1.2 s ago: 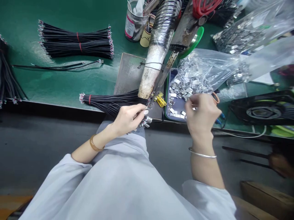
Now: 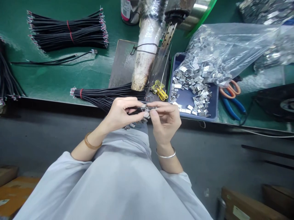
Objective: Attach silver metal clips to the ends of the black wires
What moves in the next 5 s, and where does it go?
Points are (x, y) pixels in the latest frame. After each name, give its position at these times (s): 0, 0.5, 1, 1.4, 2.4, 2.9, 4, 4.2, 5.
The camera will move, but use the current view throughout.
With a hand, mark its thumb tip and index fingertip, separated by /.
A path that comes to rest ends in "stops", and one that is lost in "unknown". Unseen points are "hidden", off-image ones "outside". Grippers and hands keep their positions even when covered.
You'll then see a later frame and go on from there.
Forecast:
silver metal clip: (147, 109) (146, 105) (145, 105) (145, 104) (147, 101) (144, 101) (144, 99) (143, 98) (144, 101)
thin silver solder wire: (162, 79) (156, 90) hidden hidden (160, 82) (162, 82) (157, 85) (157, 84) (163, 80)
left hand: (149, 113)/(145, 113) (142, 108)/(139, 110) (142, 108)/(141, 111) (143, 109)/(141, 112) (142, 104)/(142, 109) (142, 104)/(142, 109) (143, 100)/(144, 106) (142, 99)/(144, 105) (141, 103)/(140, 109)
right hand: (151, 108)/(152, 112) (155, 107)/(155, 110) (146, 107)/(143, 108) (145, 107)/(143, 109) (149, 107)/(150, 109) (145, 110)/(145, 113) (147, 102)/(147, 104) (146, 102)/(145, 104) (166, 106)/(169, 103)

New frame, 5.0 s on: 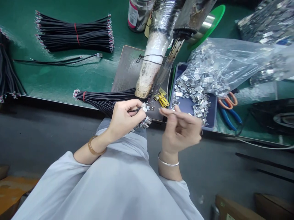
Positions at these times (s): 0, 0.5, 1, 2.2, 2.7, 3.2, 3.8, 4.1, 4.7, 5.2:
bundle of black wires with red band: (109, 101) (114, 97) (115, 101) (111, 102) stops
thin silver solder wire: (168, 89) hidden hidden (167, 90) (167, 88) (168, 87) hidden hidden hidden (158, 100)
right hand: (169, 114)/(173, 112) (161, 109)/(158, 114) unknown

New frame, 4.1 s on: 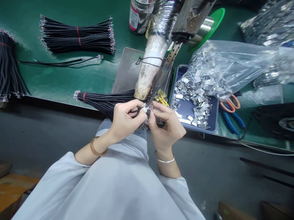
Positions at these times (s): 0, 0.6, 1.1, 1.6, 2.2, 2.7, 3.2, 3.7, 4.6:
silver metal clip: hidden hidden hidden hidden hidden hidden hidden (175, 104) (147, 110)
thin silver solder wire: hidden hidden (156, 102) (162, 94) (164, 91) (162, 91) hidden hidden hidden
right hand: (150, 111)/(149, 114) (155, 113)/(158, 116) (151, 114)/(150, 117) (149, 111)/(149, 115) (151, 112)/(151, 118) (152, 112)/(152, 117) (176, 126)/(172, 130) (175, 102)/(179, 108) (150, 114)/(147, 115)

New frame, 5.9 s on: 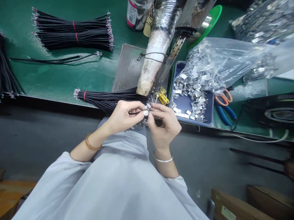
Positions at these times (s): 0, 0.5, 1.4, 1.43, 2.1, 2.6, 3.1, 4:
silver metal clip: (148, 106) (151, 111) (152, 101) (152, 101) (149, 103) (149, 102) (151, 106) (150, 103)
thin silver solder wire: (157, 97) (162, 100) (166, 92) (166, 92) (166, 87) (167, 87) (163, 92) (162, 91)
left hand: (146, 112)/(146, 117) (147, 112)/(145, 115) (148, 104)/(148, 109) (147, 104)/(148, 108) (147, 104)/(148, 108) (147, 105)/(148, 109) (149, 108)/(150, 113) (147, 106)/(150, 109)
right hand: (150, 112)/(147, 114) (157, 116)/(156, 116) (153, 114)/(150, 119) (153, 114)/(150, 119) (151, 112)/(152, 115) (152, 111)/(152, 115) (154, 112)/(152, 117) (152, 111)/(151, 115)

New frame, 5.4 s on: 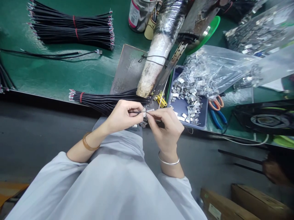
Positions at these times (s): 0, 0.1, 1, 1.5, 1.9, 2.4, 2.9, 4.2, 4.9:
bundle of black wires with red band: (107, 103) (107, 103) (107, 103) (107, 103) (110, 102) (109, 103) (37, 105) (108, 89) (106, 89)
silver metal clip: (147, 112) (148, 111) (149, 104) (151, 106) hidden hidden hidden hidden hidden
thin silver solder wire: (163, 96) (159, 98) (165, 90) (161, 93) (156, 105) stops
left hand: (144, 116)/(141, 120) (146, 115)/(143, 119) (146, 107)/(147, 111) (147, 109)/(148, 113) (125, 126)/(133, 113) (107, 110)/(119, 113) (60, 122)/(56, 126) (108, 81)/(110, 71) (102, 110)/(107, 106)
right hand: (148, 113)/(145, 113) (151, 112)/(149, 116) (150, 111)/(149, 114) (152, 114)/(152, 118) (176, 129)/(176, 127) (154, 138)/(151, 138) (103, 144)/(102, 132) (117, 125)/(110, 118) (106, 113)/(102, 112)

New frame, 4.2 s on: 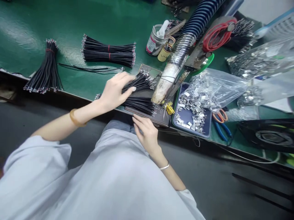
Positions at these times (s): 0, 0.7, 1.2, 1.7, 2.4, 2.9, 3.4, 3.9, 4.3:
bundle of black wires with red band: (129, 95) (129, 94) (129, 94) (135, 95) (137, 95) (138, 96) stops
silver metal clip: hidden hidden hidden hidden (188, 114) (174, 118) (161, 115) (161, 116) (158, 114)
thin silver solder wire: (165, 112) (165, 112) (165, 112) (201, 99) hidden hidden (170, 105) (173, 103) hidden
left hand: (132, 89)/(134, 82) (125, 109)/(128, 107) (142, 104)/(148, 100) (149, 110)/(152, 110) (153, 116)/(157, 117) (157, 117)/(156, 117) (159, 117)/(156, 121) (158, 117)/(157, 121) (161, 119)/(154, 121)
right hand: (134, 123)/(129, 118) (124, 113)/(121, 112) (167, 125)/(183, 116) (195, 121)/(192, 124) (188, 114)/(191, 117) (175, 118)/(177, 123) (162, 117)/(160, 118) stops

